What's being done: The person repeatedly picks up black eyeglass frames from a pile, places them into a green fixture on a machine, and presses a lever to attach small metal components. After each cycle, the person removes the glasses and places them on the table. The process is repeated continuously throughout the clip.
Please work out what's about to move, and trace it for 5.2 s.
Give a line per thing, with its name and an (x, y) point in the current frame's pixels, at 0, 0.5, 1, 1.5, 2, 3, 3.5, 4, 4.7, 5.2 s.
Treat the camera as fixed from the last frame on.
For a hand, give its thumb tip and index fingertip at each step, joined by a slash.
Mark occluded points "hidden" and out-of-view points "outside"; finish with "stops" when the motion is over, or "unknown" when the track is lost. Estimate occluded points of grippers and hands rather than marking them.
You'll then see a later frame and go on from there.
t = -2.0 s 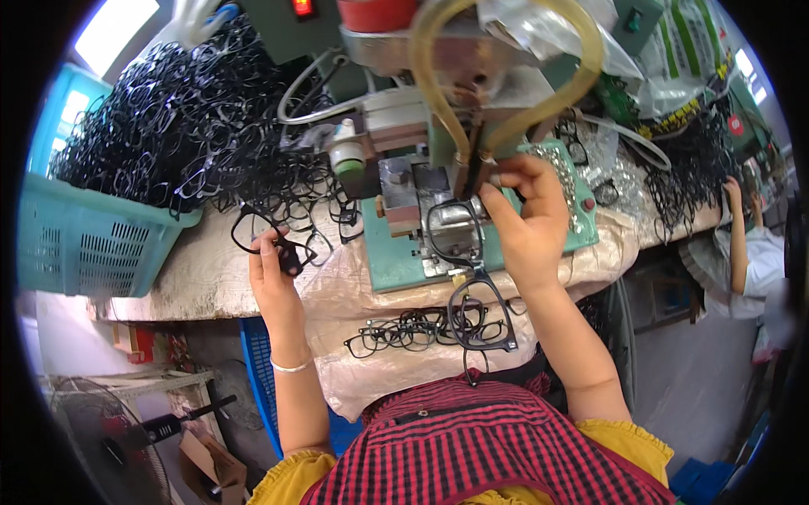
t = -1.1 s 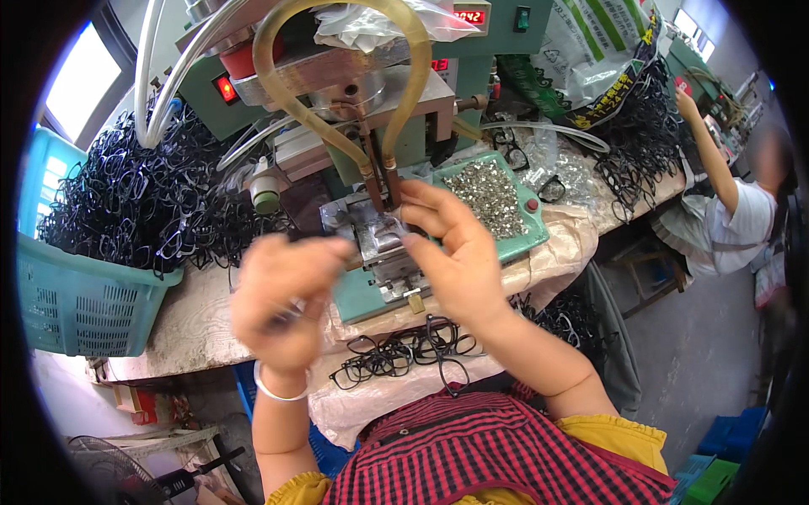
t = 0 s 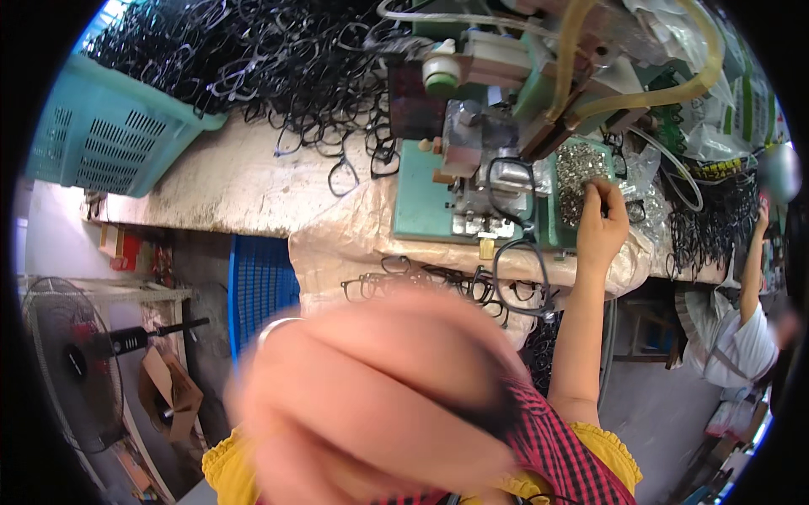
black eyeglass frame: (340, 167) (342, 157) (339, 138) (509, 231) (529, 239) (522, 237) (522, 237) hidden hidden hidden
black eyeglass frame: hidden hidden hidden hidden hidden (345, 162) (330, 152) (420, 196) (520, 236) (520, 236)
left hand: (365, 297)/(392, 259) (330, 151)/(338, 132) (316, 128)/(334, 118) (505, 249)/(538, 236) (517, 257)/(540, 242) (341, 159)/(339, 136) (348, 138)/(334, 136) (450, 210)/(460, 212) (460, 232)/(477, 214) (354, 173)/(355, 165)
right hand: (593, 189)/(592, 186) (602, 211)/(607, 204) (543, 162)/(565, 135) (561, 182)/(571, 155) (578, 176)/(579, 170) (601, 234)/(604, 225) (546, 160)/(573, 135) (568, 180)/(579, 154) (602, 196)/(602, 189) (591, 200)/(595, 193)

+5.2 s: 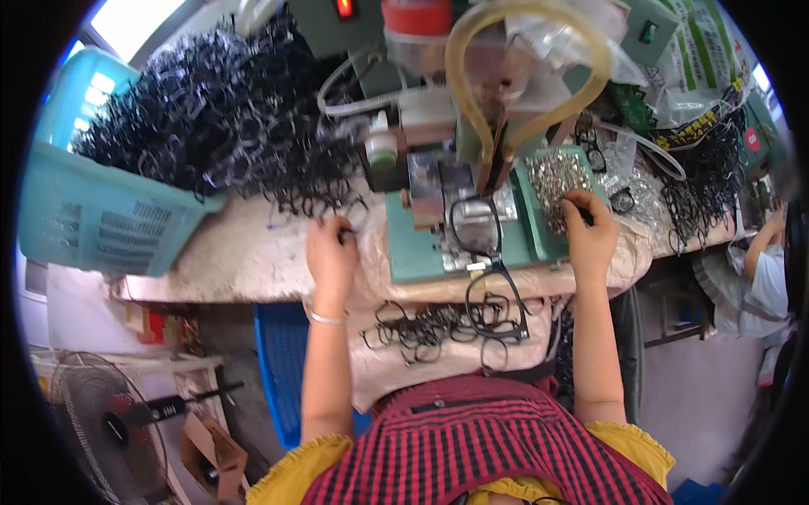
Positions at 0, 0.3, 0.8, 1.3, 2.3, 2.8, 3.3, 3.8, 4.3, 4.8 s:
black eyeglass frame: (341, 223) (315, 235) (326, 213) (464, 265) (488, 268) (488, 268) (488, 268) hidden hidden hidden
black eyeglass frame: hidden hidden hidden hidden (328, 220) (315, 233) (306, 212) (378, 150) (491, 254) (489, 263)
left hand: (347, 235)/(346, 228) (321, 217)/(321, 222) (315, 215)/(320, 202) (462, 272)/(478, 259) (285, 137)/(255, 118) (315, 257)/(307, 254) (286, 199)/(293, 215) (352, 109)/(337, 145) (532, 325)/(495, 314) (521, 335)/(499, 305)
right hand: (568, 205)/(571, 197) (580, 242)/(584, 233) (499, 190)/(515, 161) (535, 201)/(536, 181) (569, 194)/(564, 184) (587, 196)/(585, 189) (506, 186)/(514, 163) (484, 192)/(503, 149) (565, 206)/(568, 198) (555, 196)/(561, 189)

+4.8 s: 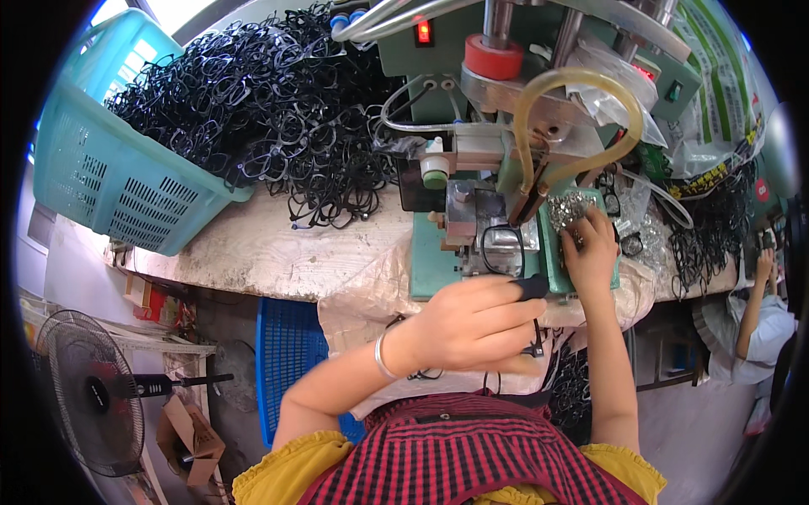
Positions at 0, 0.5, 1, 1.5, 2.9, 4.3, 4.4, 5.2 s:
black eyeglass frame: hidden hidden (333, 233) (324, 225) (509, 294) hidden hidden hidden
black eyeglass frame: hidden hidden hidden hidden (336, 227) (390, 216) (416, 251) (508, 293)
left hand: (531, 355)/(516, 325) (345, 150)/(302, 123) (336, 214)/(327, 218) (339, 224)/(339, 220) (303, 226)/(299, 214) (447, 233)/(452, 216) (468, 263)/(477, 250) (354, 286)/(343, 268)
right hand: (571, 233)/(577, 227) (592, 232)/(593, 224) (591, 258)/(593, 251) (524, 222)/(546, 199) (595, 217)/(590, 212) (528, 236)/(537, 201) (535, 241)/(542, 207) (610, 238)/(611, 234)

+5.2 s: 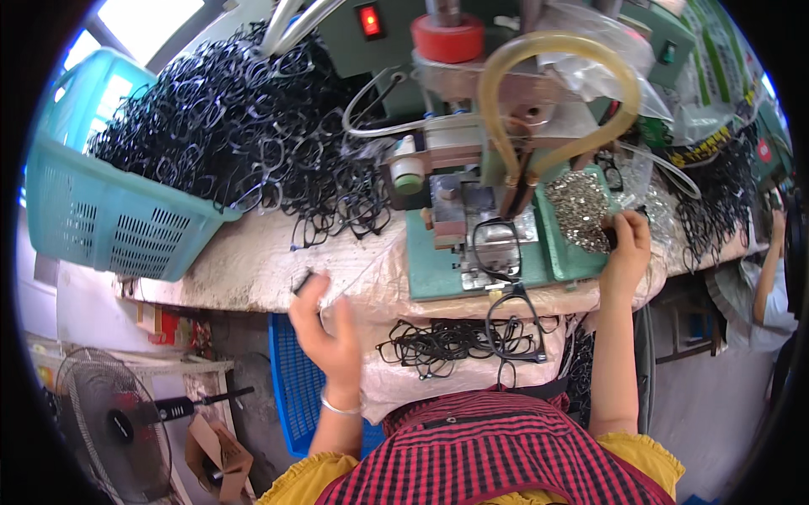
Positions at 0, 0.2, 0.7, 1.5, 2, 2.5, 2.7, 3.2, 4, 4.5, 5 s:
black eyeglass frame: hidden hidden (333, 245) (358, 191) (496, 272) (507, 286) (507, 286) (507, 286) hidden hidden hidden
black eyeglass frame: hidden hidden hidden hidden hidden hidden hidden (280, 226) (354, 273) (360, 172) (516, 286)
left hand: (350, 294)/(336, 278) (335, 224)/(331, 211) (330, 254)/(321, 244) (398, 191)/(373, 194) (543, 351)/(511, 331) (290, 295)/(285, 285) (334, 242)/(335, 234) (272, 227)/(286, 225) (315, 289)/(351, 249) (376, 202)/(390, 176) (497, 307)/(519, 291)
right hand: (613, 214)/(614, 209) (582, 201)/(582, 193) (608, 262)/(610, 254) (510, 218)/(529, 166) (582, 218)/(585, 209) (608, 215)/(604, 209) (594, 193)/(590, 189) (616, 255)/(618, 249) (517, 209)/(532, 196) (519, 212)/(535, 180) (614, 209)/(612, 201)

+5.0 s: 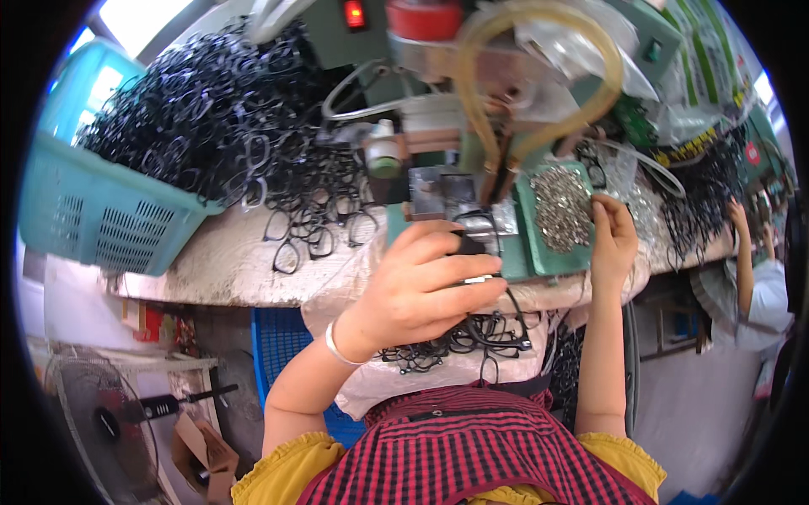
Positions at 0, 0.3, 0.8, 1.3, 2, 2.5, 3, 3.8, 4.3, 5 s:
black eyeglass frame: (291, 242) (291, 242) (291, 242) (299, 227) (402, 251) (487, 279) (487, 280) (487, 280) hidden hidden
black eyeglass frame: hidden hidden hidden hidden hidden (279, 253) (279, 253) (286, 227) (338, 176) (488, 273)
left hand: (476, 302)/(498, 286) (467, 432)/(447, 445) (431, 472)/(412, 447) (317, 231)/(321, 224) (425, 261)/(431, 251) (477, 293)/(494, 280) (311, 166)/(257, 139) (277, 210)/(293, 222) (329, 147)/(337, 183) (525, 338)/(503, 321)
right hand: (597, 208)/(595, 199) (590, 207)/(588, 194) (579, 219)/(577, 211) (536, 219)/(539, 202) (507, 231)/(513, 183) (564, 218)/(568, 212) (570, 204)/(572, 197) (522, 209)/(528, 194) (492, 210)/(507, 174) (548, 211)/(548, 201)

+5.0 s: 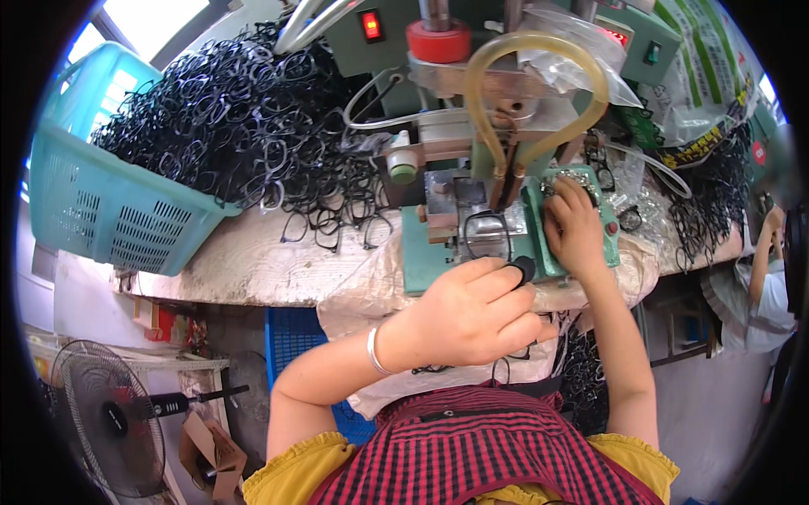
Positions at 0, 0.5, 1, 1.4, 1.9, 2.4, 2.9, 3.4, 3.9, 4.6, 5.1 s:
black eyeglass frame: hidden hidden (349, 215) (343, 224) (408, 247) (502, 281) (496, 278) (496, 278) (496, 278) hidden hidden
black eyeglass frame: hidden hidden hidden hidden hidden (323, 250) (323, 250) (323, 250) (323, 246) (485, 255) (498, 280)
left hand: (535, 335)/(514, 317) (321, 200)/(320, 194) (333, 205)/(341, 188) (329, 213)/(342, 206) (427, 248)/(431, 234) (493, 288)/(507, 273) (431, 402)/(448, 390) (443, 398)/(449, 389) (317, 242)/(332, 227) (489, 297)/(509, 281) (485, 304)/(491, 285)
right hand: (557, 214)/(558, 204) (583, 194)/(584, 188) (609, 265)/(613, 258) (517, 205)/(526, 184) (519, 229)/(525, 184) (580, 220)/(584, 215) (578, 207)/(577, 202) (582, 217)/(584, 212) (514, 202)/(539, 156) (579, 204)/(586, 180) (578, 226)/(583, 221)

